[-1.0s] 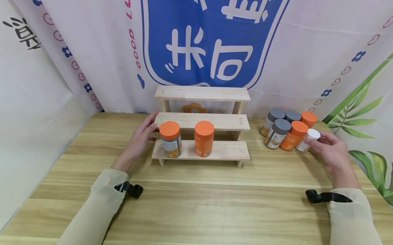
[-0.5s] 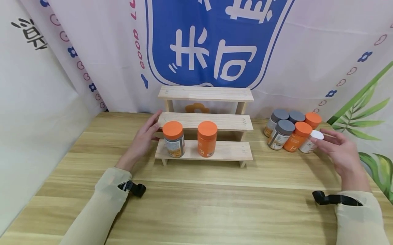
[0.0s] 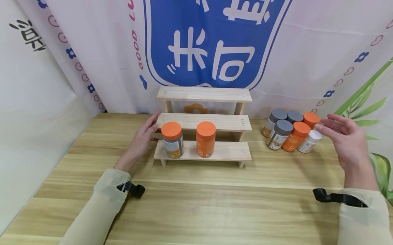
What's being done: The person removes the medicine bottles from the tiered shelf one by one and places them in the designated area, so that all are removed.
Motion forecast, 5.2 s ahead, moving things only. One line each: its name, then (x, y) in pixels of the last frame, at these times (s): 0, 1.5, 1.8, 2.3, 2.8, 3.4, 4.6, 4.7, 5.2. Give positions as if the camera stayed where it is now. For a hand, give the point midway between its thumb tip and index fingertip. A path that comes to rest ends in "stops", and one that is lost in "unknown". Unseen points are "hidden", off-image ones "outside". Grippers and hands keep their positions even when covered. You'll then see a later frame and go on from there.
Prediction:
orange bottle with orange cap: (206, 140) (206, 140) (206, 140) (206, 140) (206, 139) (205, 140) (226, 136) (228, 136) (243, 136)
right hand: (315, 120) (240, 128) (228, 132) (211, 134) (201, 131) (199, 133) (222, 128) (225, 128) (240, 128)

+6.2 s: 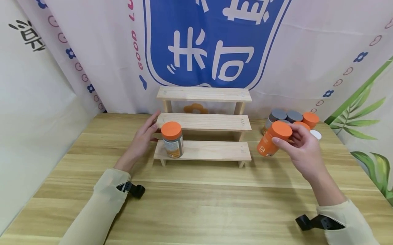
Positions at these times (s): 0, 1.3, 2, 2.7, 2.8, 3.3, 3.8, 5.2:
orange bottle with orange cap: (274, 139) (282, 149) stops
right hand: (271, 132) (279, 141) (280, 140) (282, 141) (282, 141) (294, 132) (261, 118) (172, 130)

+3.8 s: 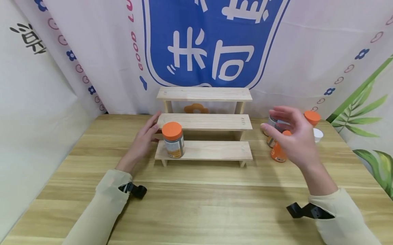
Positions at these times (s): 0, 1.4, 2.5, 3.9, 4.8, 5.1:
gray-labeled bottle with orange cap: (173, 140) (173, 140) (174, 140) (198, 134) (222, 129) (233, 129)
right hand: (262, 117) (172, 130) (164, 134) (190, 126) (214, 122) (224, 121)

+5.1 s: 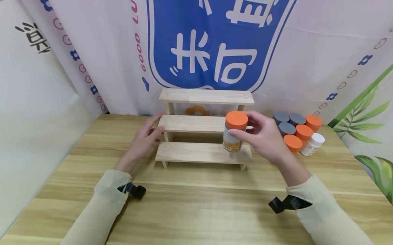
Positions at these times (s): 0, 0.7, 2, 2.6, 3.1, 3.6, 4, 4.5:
gray-labeled bottle with orange cap: (235, 131) (264, 132) (330, 134) (323, 142) (313, 149) (307, 154) (305, 154) hidden
right hand: (226, 123) (259, 124) (329, 124) (320, 135) (309, 143) (301, 148) (299, 148) unknown

